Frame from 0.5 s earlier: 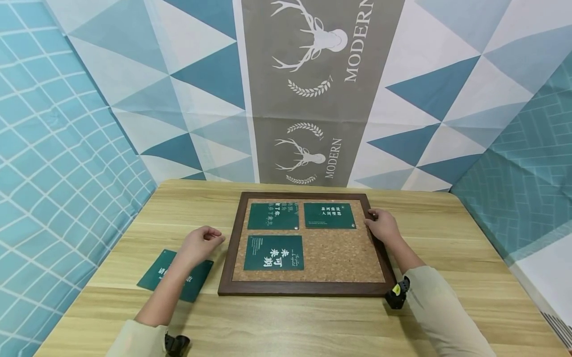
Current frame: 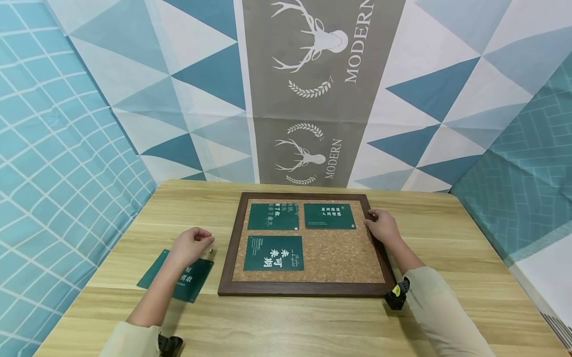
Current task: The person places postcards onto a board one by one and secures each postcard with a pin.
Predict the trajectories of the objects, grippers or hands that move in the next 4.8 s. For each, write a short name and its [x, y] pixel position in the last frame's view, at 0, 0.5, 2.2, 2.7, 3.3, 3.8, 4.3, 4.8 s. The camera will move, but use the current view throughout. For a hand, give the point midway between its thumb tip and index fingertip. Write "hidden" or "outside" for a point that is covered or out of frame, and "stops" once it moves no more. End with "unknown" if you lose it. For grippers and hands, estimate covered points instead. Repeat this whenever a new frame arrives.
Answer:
small metal pushpin: hidden [202, 247] hidden hidden hidden [206, 241] [209, 237] [214, 236]
left hand: [204, 240] [197, 242] [194, 249] [195, 249] [195, 247] [197, 243] [200, 240] [206, 238]

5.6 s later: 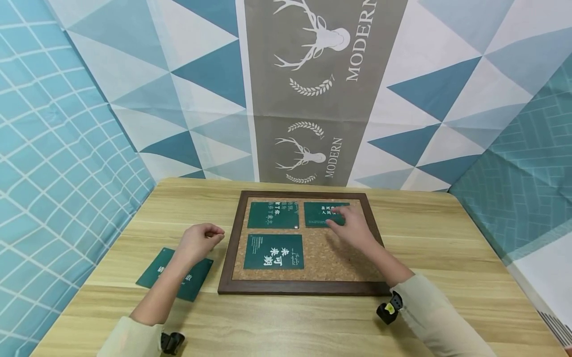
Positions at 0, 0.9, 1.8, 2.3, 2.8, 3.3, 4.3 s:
small metal pushpin: [223, 236] [237, 240] [248, 246] [251, 248] [254, 251] [254, 254] [250, 262]
left hand: [215, 237] [230, 241] [241, 248] [244, 251] [247, 254] [248, 256] [243, 267]
right hand: [325, 217] [299, 232] [284, 245] [283, 249] stops

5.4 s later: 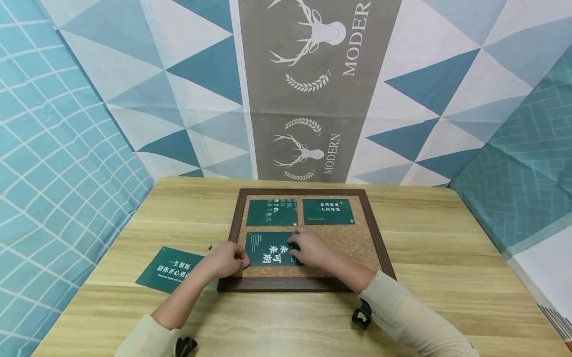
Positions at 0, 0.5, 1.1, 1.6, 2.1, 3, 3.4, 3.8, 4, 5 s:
left hand: [239, 267] [236, 267] [236, 266] [235, 265] [235, 263] [234, 263] [235, 263] [237, 262] [237, 261] [235, 256]
right hand: [283, 250] [283, 250] [283, 250] [283, 251] [283, 250] [283, 251] [283, 251] [282, 251] [282, 249] [300, 236]

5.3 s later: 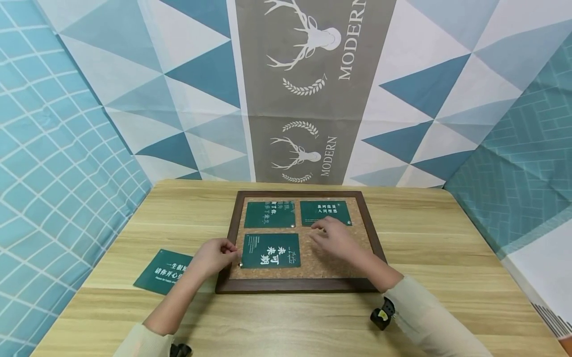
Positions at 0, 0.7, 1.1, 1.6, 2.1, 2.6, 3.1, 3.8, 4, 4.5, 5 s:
left hand: [231, 256] [227, 253] [223, 251] [218, 250] [210, 249] [201, 249] [191, 247] [180, 248] [176, 248] [171, 249] [166, 250]
right hand: [306, 233] [327, 225] [340, 221] [354, 216] [369, 211] [376, 213] [378, 217] [378, 219] [379, 219] [375, 219] [372, 218]

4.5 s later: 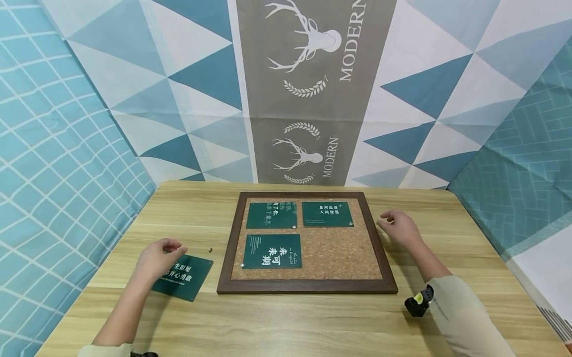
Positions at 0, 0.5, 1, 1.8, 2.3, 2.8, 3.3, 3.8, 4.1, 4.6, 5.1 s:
left hand: [174, 249] [169, 250] [162, 250] [156, 254] [156, 258] [156, 260] [152, 260] [153, 262] [153, 262] [148, 261] [149, 258]
right hand: [377, 220] [374, 219] [370, 219] [365, 223] stops

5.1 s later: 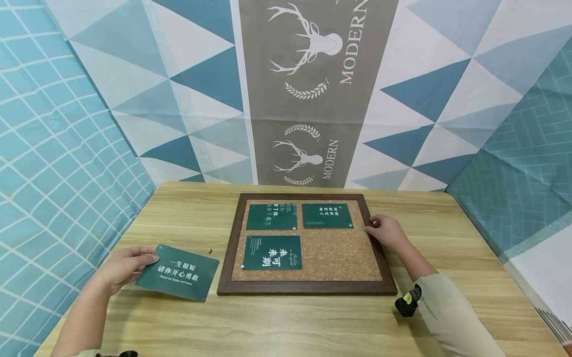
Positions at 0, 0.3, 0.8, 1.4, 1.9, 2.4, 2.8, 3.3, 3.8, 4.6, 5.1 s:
green postcard with two lines of white text (一生很短 请你开心勇敢): [178, 273] [180, 267] [186, 258] [201, 252] [212, 249] [224, 247] [238, 246] [251, 245] [263, 246] [280, 248] [290, 248]
left hand: [149, 259] [149, 253] [155, 248] [168, 242] [179, 239] [191, 237] [206, 237] [218, 236] [229, 238] [247, 238] [257, 239]

